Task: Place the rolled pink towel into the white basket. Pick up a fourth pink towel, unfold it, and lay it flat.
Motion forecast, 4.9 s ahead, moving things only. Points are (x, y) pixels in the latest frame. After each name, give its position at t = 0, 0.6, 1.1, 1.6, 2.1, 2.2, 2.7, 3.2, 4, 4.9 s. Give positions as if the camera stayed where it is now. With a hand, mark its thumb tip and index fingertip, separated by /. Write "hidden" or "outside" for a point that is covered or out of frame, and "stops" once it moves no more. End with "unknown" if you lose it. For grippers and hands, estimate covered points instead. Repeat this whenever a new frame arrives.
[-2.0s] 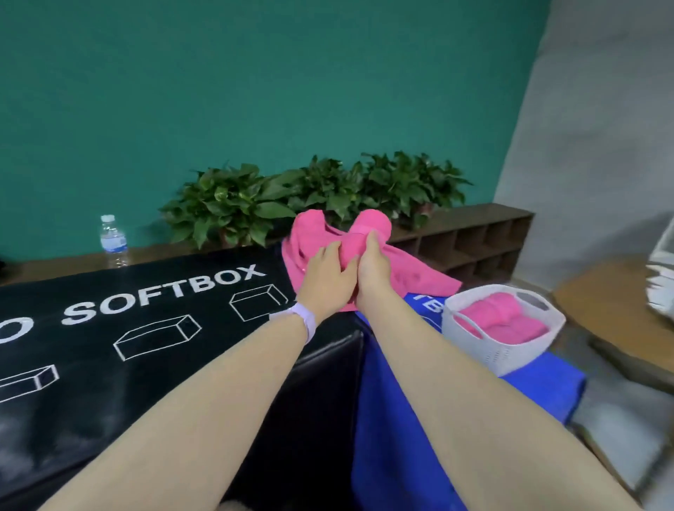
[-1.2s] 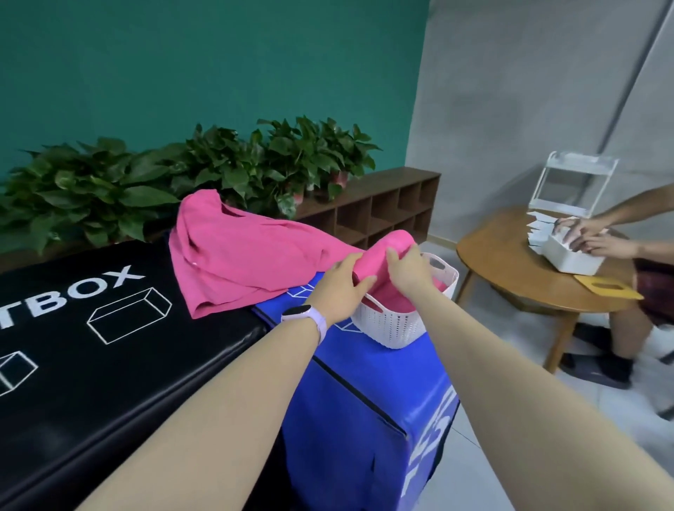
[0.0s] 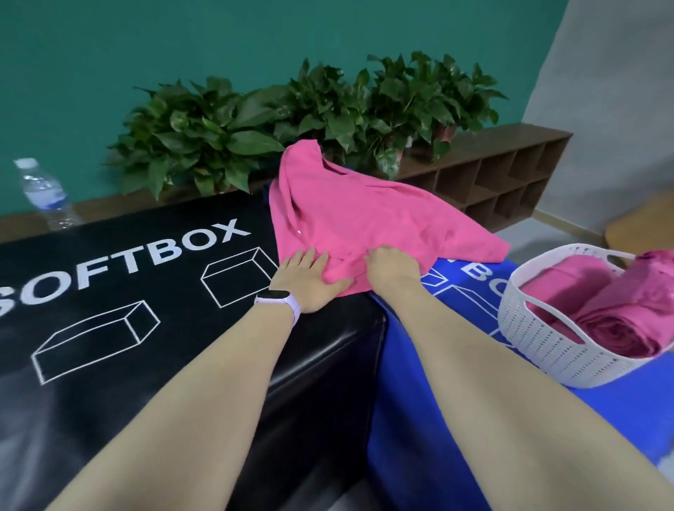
large pink towel with white tag: (363, 219) (191, 290) outside outside outside outside outside outside outside outside
left hand: (350, 278)/(324, 250) (26, 464)/(0, 400) outside outside outside outside outside outside outside outside
right hand: (369, 255)/(374, 255) (104, 396)/(115, 377) outside outside outside outside outside outside outside/(23, 366) outside/(33, 340)

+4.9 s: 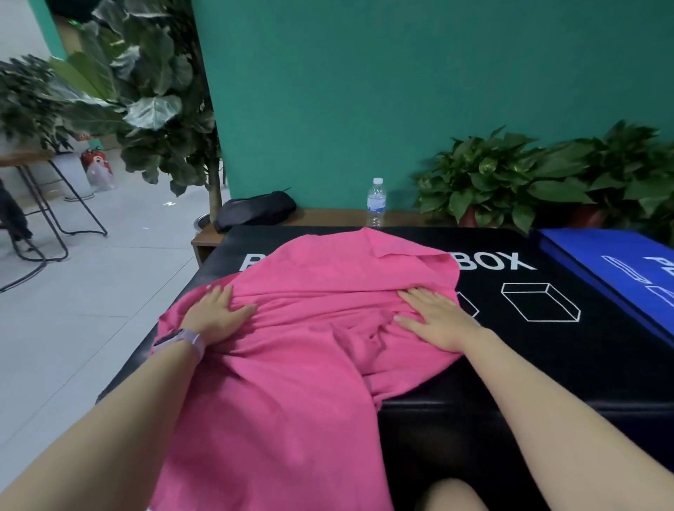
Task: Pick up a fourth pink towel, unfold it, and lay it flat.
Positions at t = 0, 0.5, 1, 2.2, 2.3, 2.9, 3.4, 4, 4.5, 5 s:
large pink towel with white tag: (316, 337) (342, 373) (351, 364) (371, 356) (365, 346) (353, 308) (362, 327) (331, 325) (327, 322) (325, 320)
left hand: (253, 304)/(226, 286) (294, 355)/(285, 324) (297, 312)/(256, 293) (328, 305)/(301, 287) (327, 297)/(302, 281) (317, 264)/(299, 254) (357, 288)/(336, 286) (438, 317)/(436, 334) (418, 318)/(403, 291) (367, 300)/(354, 285)
right hand: (397, 318)/(401, 291) (407, 295)/(433, 318) (387, 308)/(413, 288) (426, 291)/(433, 283) (426, 282)/(431, 276) (406, 260)/(412, 249) (482, 280)/(484, 272) (453, 302)/(464, 278) (466, 301)/(476, 274) (515, 302)/(529, 283)

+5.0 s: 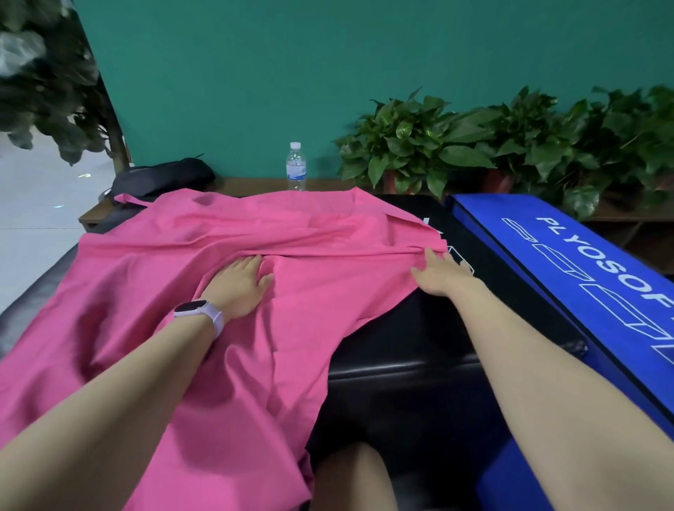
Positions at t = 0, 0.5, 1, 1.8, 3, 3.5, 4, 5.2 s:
large pink towel with white tag: (221, 300) (235, 305) (255, 280) (256, 266) (259, 308) (269, 295) (261, 292) (243, 300)
left hand: (267, 275)/(256, 260) (332, 310)/(303, 282) (329, 265)/(315, 246) (315, 239)/(310, 235) (182, 292)/(156, 268) (167, 265)/(151, 248) (169, 272)/(167, 266) (161, 306)/(140, 289)
right hand: (416, 266)/(431, 247) (346, 288)/(392, 273) (386, 249)/(404, 235) (359, 240)/(371, 232) (351, 285)/(367, 269) (374, 242)/(394, 236) (328, 274)/(321, 251) (294, 310)/(321, 282)

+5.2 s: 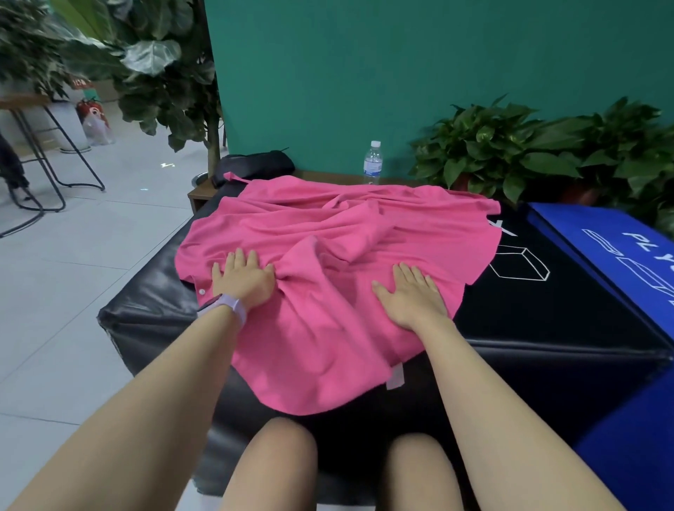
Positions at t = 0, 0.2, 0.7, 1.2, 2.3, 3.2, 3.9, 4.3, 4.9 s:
large pink towel with white tag: (332, 269) (330, 263) (341, 247) (354, 227) (342, 242) (356, 227) (356, 200) (360, 209) (360, 246)
left hand: (269, 263)/(251, 249) (261, 256)/(247, 239) (292, 229)/(277, 213) (309, 202)/(297, 191) (220, 254)/(211, 238) (317, 240)/(297, 220) (327, 198)/(309, 181) (323, 211)/(301, 192) (314, 275)/(278, 251)
right hand: (376, 282)/(399, 263) (390, 273)/(406, 254) (400, 235)/(408, 220) (401, 213)/(408, 203) (459, 281)/(460, 261) (411, 245)/(428, 231) (399, 203)/(414, 194) (402, 215)/(420, 204) (429, 287)/(452, 267)

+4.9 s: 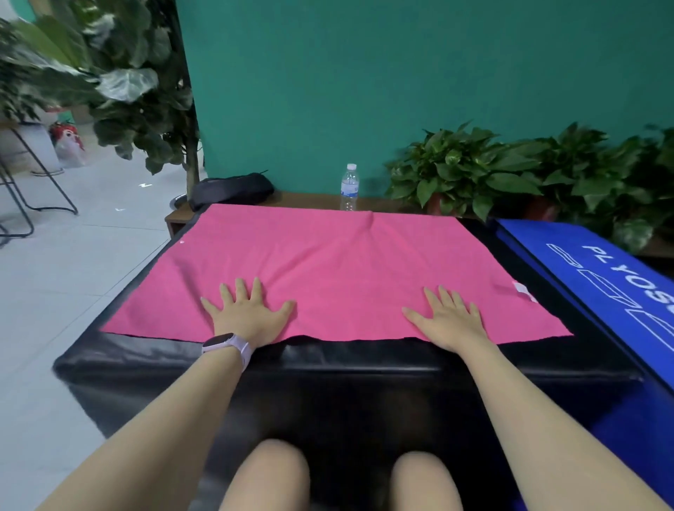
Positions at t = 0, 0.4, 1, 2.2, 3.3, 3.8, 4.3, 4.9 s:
large pink towel with white tag: (337, 270) (336, 293) (337, 283) (367, 278) (305, 278) (312, 280) (309, 273) (306, 283)
left hand: (292, 301)/(255, 278) (291, 335)/(244, 308) (326, 310)/(305, 283) (437, 319)/(427, 292) (367, 284)/(369, 270) (291, 295)/(265, 276) (252, 291)/(235, 276) (76, 330)/(76, 351)
right hand: (405, 308)/(427, 287) (416, 345)/(439, 316) (466, 314)/(477, 294) (561, 353)/(585, 374) (382, 284)/(384, 269) (384, 286)/(384, 271) (268, 296)/(278, 279) (265, 304)/(277, 281)

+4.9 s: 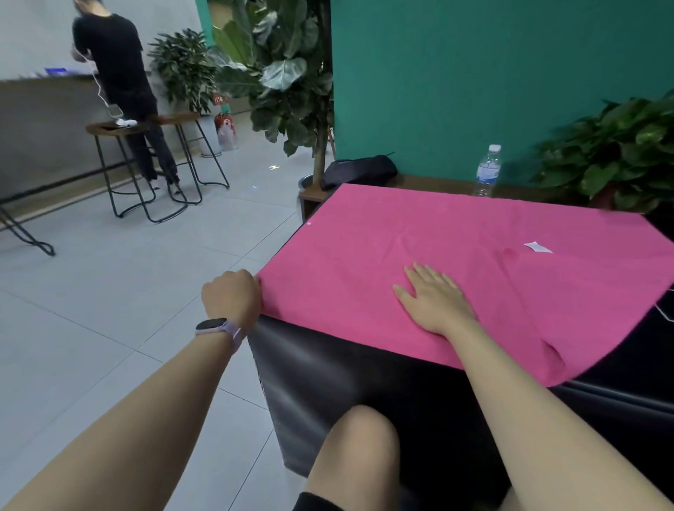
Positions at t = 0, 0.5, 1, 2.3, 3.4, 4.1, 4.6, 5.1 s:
large pink towel with white tag: (442, 269) (470, 265) (484, 265) (483, 298) (489, 287) (476, 276) (473, 275) (483, 298)
left hand: (247, 279)/(246, 295) (357, 234)/(347, 241) (440, 237)/(447, 250) (450, 327)/(445, 297) (460, 237)/(449, 245) (454, 244)/(450, 243) (453, 257)/(453, 252) (450, 298)/(446, 297)
right hand: (397, 283)/(408, 263) (399, 283)/(406, 262) (433, 270)/(442, 250) (553, 351)/(543, 321) (520, 327)/(527, 327) (500, 240)/(507, 246) (506, 259)/(508, 258) (521, 312)/(531, 317)

